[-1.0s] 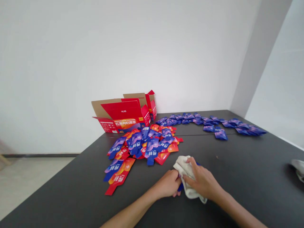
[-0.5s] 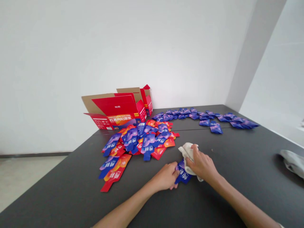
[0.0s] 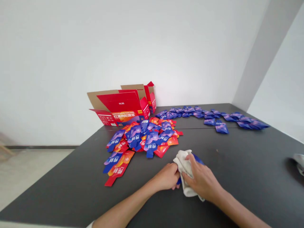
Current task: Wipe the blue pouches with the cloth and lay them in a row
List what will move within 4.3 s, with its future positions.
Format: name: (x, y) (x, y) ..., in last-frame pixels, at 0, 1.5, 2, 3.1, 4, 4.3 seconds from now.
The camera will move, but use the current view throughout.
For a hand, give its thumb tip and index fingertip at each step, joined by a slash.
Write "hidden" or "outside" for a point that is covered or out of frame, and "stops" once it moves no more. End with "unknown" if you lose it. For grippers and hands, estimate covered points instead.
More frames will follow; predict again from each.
white cloth: (187, 174) (208, 159) stops
blue pouch: (190, 167) (149, 126) (140, 129) (144, 127) stops
blue pouch: (221, 128) (221, 128) (221, 128) (219, 133) (192, 168) (195, 169)
left hand: (182, 171)/(184, 176) (146, 131)/(146, 136) (143, 135)/(136, 126) (155, 136)/(151, 126) (184, 161)/(179, 166) (183, 161)/(178, 167)
right hand: (187, 167)/(188, 157) (204, 155)/(211, 150) (204, 155)/(210, 149) (219, 138)/(223, 129) (203, 185)/(189, 161) (207, 156)/(210, 143)

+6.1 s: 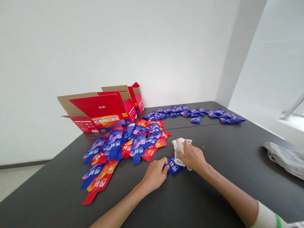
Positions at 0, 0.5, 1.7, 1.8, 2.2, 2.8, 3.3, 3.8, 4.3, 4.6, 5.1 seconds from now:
white cloth: (181, 151) (171, 162) (193, 151) (193, 150) (192, 148) (181, 150) (173, 160) (179, 154) (178, 156) (177, 159) (176, 165)
blue pouch: (175, 165) (165, 168) (179, 164) (178, 164) (178, 157) (174, 165) (169, 168) (172, 166) (172, 167) (171, 169) (169, 173)
left hand: (167, 167)/(168, 171) (167, 168)/(167, 172) (172, 181)/(173, 156) (172, 181)/(173, 159) (168, 166)/(168, 165) (168, 166)/(166, 173) (168, 167)/(165, 173) stops
right hand: (178, 155)/(181, 150) (175, 160)/(176, 154) (191, 150)/(197, 145) (190, 150)/(196, 146) (189, 146)/(195, 144) (179, 156)/(182, 152) (177, 159)/(179, 154) (179, 157)/(181, 152) (179, 159)/(183, 154) (178, 160)/(182, 156) (177, 161)/(181, 157)

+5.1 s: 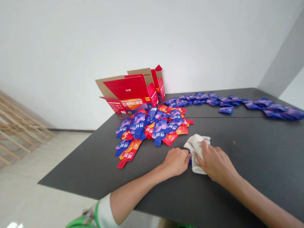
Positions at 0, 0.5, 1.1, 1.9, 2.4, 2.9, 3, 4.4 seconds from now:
white cloth: (198, 152) (207, 143) (222, 138) (221, 137) (243, 140) (243, 140) (243, 140) (240, 134)
blue pouch: (190, 158) (197, 153) (185, 129) (152, 116) hidden hidden hidden hidden
blue pouch: (226, 110) (226, 110) (226, 110) (226, 110) (226, 110) (223, 108) (227, 109) (187, 155)
left hand: (191, 154)/(187, 158) (192, 155)/(187, 157) (178, 134)/(177, 143) (153, 122)/(150, 113) (161, 125)/(158, 114) (162, 127)/(160, 117) (164, 125)/(160, 116) (190, 145)/(187, 152)
right hand: (201, 149)/(205, 146) (204, 148)/(211, 145) (219, 135)/(229, 136) (225, 135)/(232, 131) (240, 119)/(244, 113) (221, 113)/(223, 110) (226, 112)/(226, 111) (236, 137)/(251, 125)

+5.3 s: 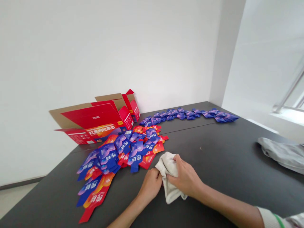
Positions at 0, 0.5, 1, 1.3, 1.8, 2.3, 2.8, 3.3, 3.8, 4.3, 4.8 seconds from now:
white cloth: (170, 175) (184, 166) (181, 160) (176, 174) (180, 164) (177, 178) (183, 163) (179, 175) (182, 165) (174, 177) (183, 166)
blue pouch: (174, 180) (179, 183) (168, 168) (166, 177) (171, 171) (169, 174) (173, 171) (168, 177) (173, 173) (169, 175) (175, 176)
left hand: (167, 168)/(166, 181) (169, 171)/(164, 188) (170, 170)/(169, 175) (170, 169)/(169, 185) (170, 171)/(168, 186) (170, 174)/(170, 189) (170, 176)/(172, 190) stops
right hand: (173, 171)/(175, 161) (183, 167)/(184, 157) (180, 160)/(183, 153) (177, 170)/(177, 160) (179, 167)/(179, 158) (179, 168)/(179, 160) (181, 163)/(184, 158) (179, 167)/(180, 160) (181, 165)/(184, 160) (177, 168)/(179, 163) (182, 164)/(187, 160)

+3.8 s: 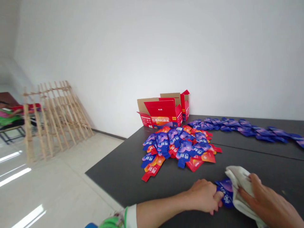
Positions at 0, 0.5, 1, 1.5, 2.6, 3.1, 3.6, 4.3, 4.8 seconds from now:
white cloth: (242, 191) (230, 199) (247, 195) (238, 198) (269, 199) outside stops
blue pouch: (227, 193) (222, 191) (230, 198) (224, 192) (174, 135) hidden hidden hidden hidden
blue pouch: outside outside outside outside outside outside outside outside (265, 194)
left hand: (221, 197)/(220, 211) (222, 195)/(220, 209) (224, 196)/(221, 210) (225, 192)/(220, 207) (175, 141)/(170, 136) unknown
right hand: (238, 190)/(243, 187) (232, 191)/(236, 186) (241, 191)/(249, 190) (237, 193)/(239, 187) (262, 190)/(270, 185) outside outside outside (286, 213)/(264, 195)

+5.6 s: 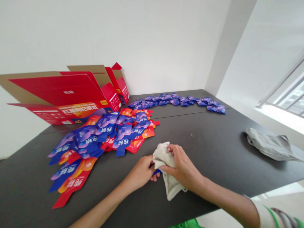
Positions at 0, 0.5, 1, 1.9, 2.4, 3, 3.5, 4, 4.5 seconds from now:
white cloth: (168, 168) (171, 172) (173, 174) (178, 173) (175, 185) (182, 173) (174, 187) (179, 172) (176, 184)
blue pouch: (157, 170) (140, 189) (127, 201) (150, 179) (161, 167) (157, 169) (164, 165) (157, 170) (163, 163)
left hand: (161, 164)/(160, 169) (161, 171)/(162, 173) (160, 172)/(162, 173) (160, 167)/(161, 171) stops

